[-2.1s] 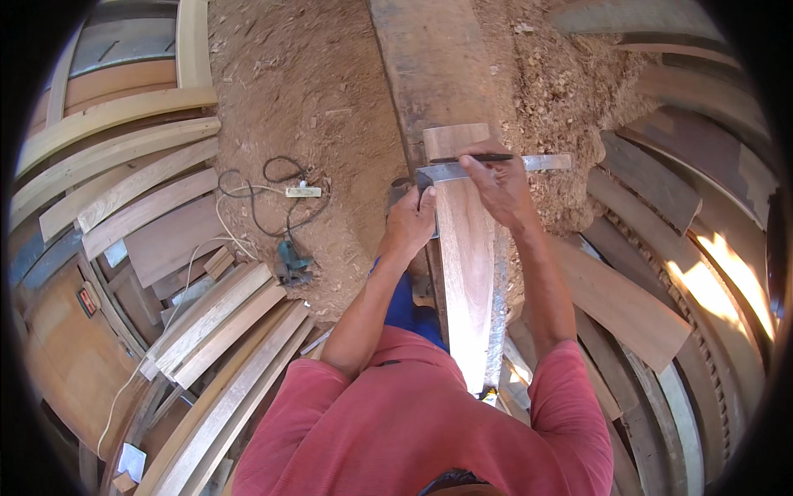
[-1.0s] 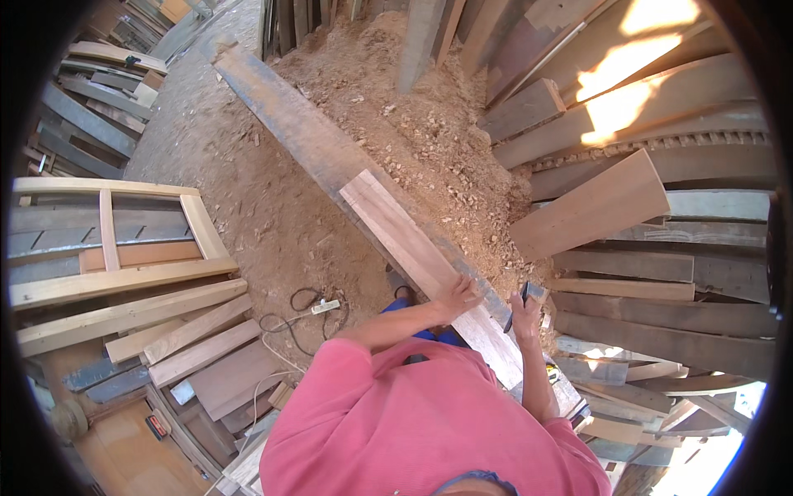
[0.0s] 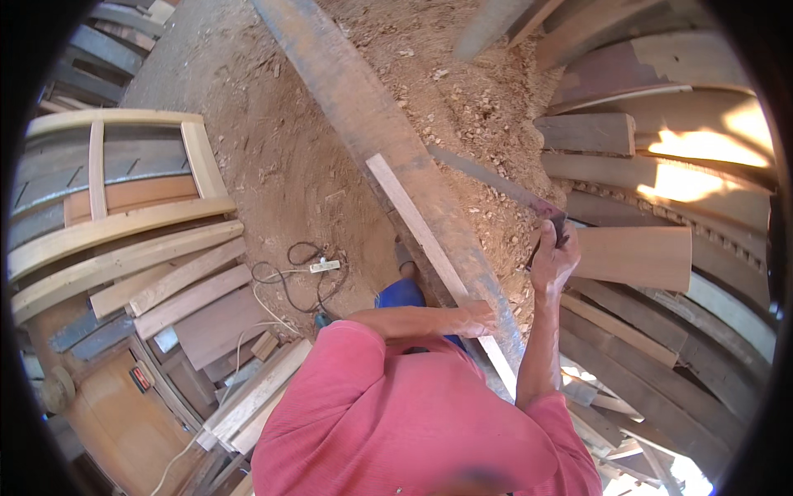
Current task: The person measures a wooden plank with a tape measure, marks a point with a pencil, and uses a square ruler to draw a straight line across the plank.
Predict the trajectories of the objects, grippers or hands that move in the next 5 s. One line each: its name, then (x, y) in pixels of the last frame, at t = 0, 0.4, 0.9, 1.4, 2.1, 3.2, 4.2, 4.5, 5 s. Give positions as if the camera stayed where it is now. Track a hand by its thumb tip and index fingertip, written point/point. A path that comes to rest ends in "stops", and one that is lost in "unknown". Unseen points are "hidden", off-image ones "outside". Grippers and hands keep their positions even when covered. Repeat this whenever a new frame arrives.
pale wooden plank: (447, 274) (448, 257) (452, 263) (453, 267) (453, 271) (443, 285) stops
metal try square with black handle: (518, 193) (425, 203) (379, 208) (378, 207) (378, 207) (369, 215) (368, 216) (365, 217) (372, 213)
black pencil: (559, 228) (469, 189) (426, 180) (426, 180) (427, 181) (415, 171) (406, 171) (403, 171) (416, 186)
left hand: (482, 332)/(482, 330) (490, 320)/(496, 306) (452, 230)/(430, 188) (449, 223)/(427, 186) (449, 227)/(428, 188) (441, 231)/(431, 207) (441, 232)/(430, 206) (441, 232)/(428, 206) (443, 233)/(424, 203)
right hand: (546, 222)/(546, 226) (462, 199)/(462, 191) (421, 191)/(422, 192) (422, 191)/(423, 192) (424, 189)/(421, 187) (409, 175)/(408, 172) (402, 174)/(401, 172) (401, 173)/(399, 170) (419, 183)/(417, 186)

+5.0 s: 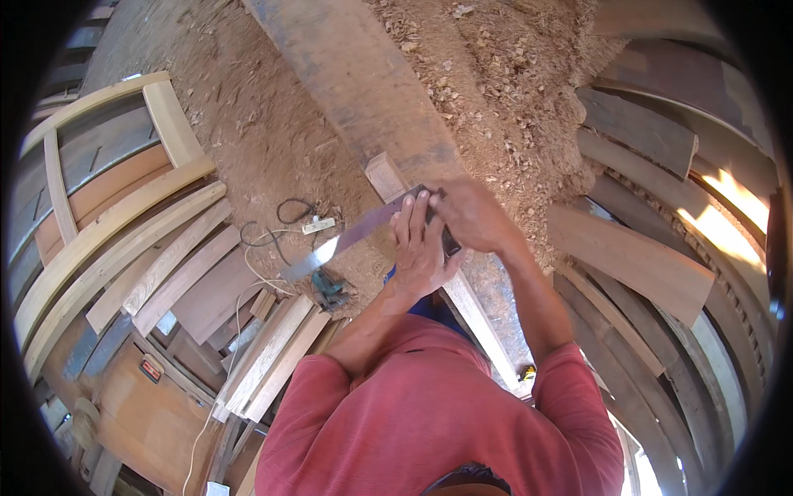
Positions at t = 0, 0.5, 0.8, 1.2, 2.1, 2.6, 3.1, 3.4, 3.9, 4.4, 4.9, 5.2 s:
pale wooden plank: (454, 283) (461, 311) (469, 316) (494, 331) (476, 349) (478, 343) (501, 339) (506, 344) (513, 354) (517, 362) (520, 365) (517, 360)
metal try square with black handle: (374, 221) (429, 193) (558, 266) (532, 322) (523, 313) (521, 319) (522, 323) (538, 339) (542, 394) (549, 388) (552, 373) (550, 366)
black pencil: (434, 195) (503, 192) (564, 260) (532, 323) (513, 330) (518, 323) (523, 326) (531, 346) (530, 402) (541, 396) (551, 378) (553, 369)
left hand: (462, 248)/(442, 211) (464, 284)/(459, 246) (459, 309)/(481, 290) (479, 285)/(504, 257) (443, 302)/(487, 283) (464, 301)/(483, 284) (484, 303)/(505, 294) (487, 287)/(507, 274) stops
right hand: (438, 194)/(435, 192) (489, 199)/(477, 205) (540, 257)/(538, 259) (520, 322)/(526, 322) (504, 333)/(510, 333) (509, 330)/(516, 328) (509, 324)/(518, 326) (527, 339)/(531, 341) (531, 395)/(528, 388) (543, 390)/(540, 385) (549, 371)/(546, 368) (548, 362)/(546, 361)

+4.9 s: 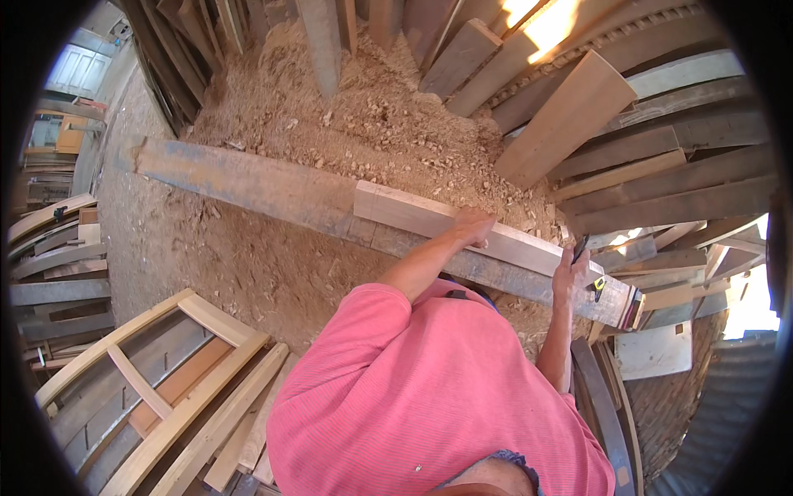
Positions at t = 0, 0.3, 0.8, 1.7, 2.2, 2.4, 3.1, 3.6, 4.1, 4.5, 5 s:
pale wooden plank: (481, 236) (477, 236) (478, 239) (460, 282) (460, 282) (460, 282) (460, 282) (560, 269) (524, 260) (528, 242) (505, 239)
metal try square with black handle: (577, 244) (568, 241) (565, 242) (558, 249) (490, 271) (482, 301) (579, 250) (624, 297) (634, 312) (616, 298) (610, 292)
black pencil: (581, 248) (574, 241) (570, 246) (563, 219) (483, 217) (485, 242) (527, 248) (576, 292) (602, 309) (587, 297) (589, 283)
left hand: (481, 245)/(485, 223) (481, 245)/(486, 223) (482, 246)/(487, 229) (455, 261)/(438, 267) (424, 270)/(416, 293) (416, 279)/(410, 303) (478, 235)/(465, 249) (522, 258)/(512, 251) (482, 267)/(493, 240) (493, 241)/(488, 215) (501, 250)/(489, 228)
right hand: (569, 244)/(573, 248) (561, 240)/(565, 244) (558, 244)/(560, 246) (555, 223)/(546, 228) (462, 233)/(472, 235) (461, 253)/(477, 259) (511, 246)/(518, 254) (571, 282)/(571, 287) (602, 303)/(601, 309) (586, 295)/(588, 299) (585, 273)/(586, 274)

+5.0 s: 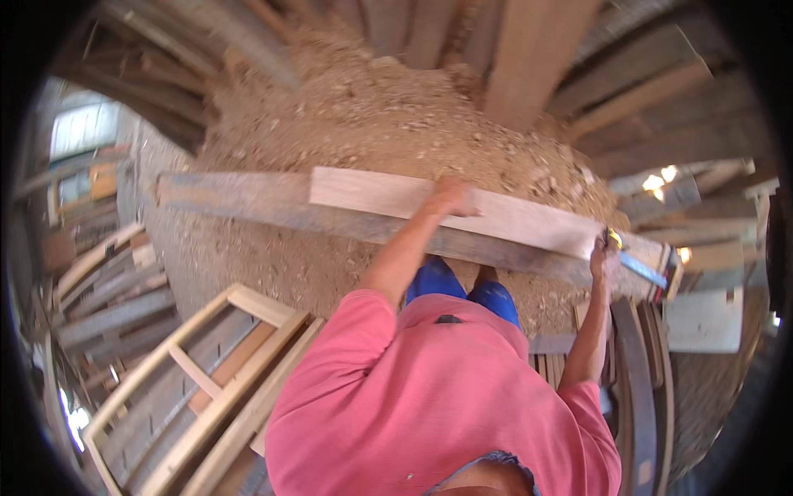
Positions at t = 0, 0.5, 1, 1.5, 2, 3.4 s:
pale wooden plank: (461, 210) (418, 209) (417, 210) (421, 212) (436, 211) (438, 227)
black pencil: (606, 244) (525, 207) (531, 207) (524, 205) (523, 209) hidden
yellow tape measure: (613, 239) (613, 239) (613, 239) (613, 239) (613, 239) (618, 203)
left hand: (480, 216)/(468, 191) (420, 225)/(405, 195) (341, 194)/(316, 185) (395, 188)/(359, 182) (396, 188)/(361, 186) (468, 249)/(460, 222)
right hand: (598, 232)/(603, 232) (509, 216)/(526, 201) (511, 216)/(534, 202) (507, 214)/(529, 201) (506, 218)/(525, 208) (604, 202)/(613, 194)

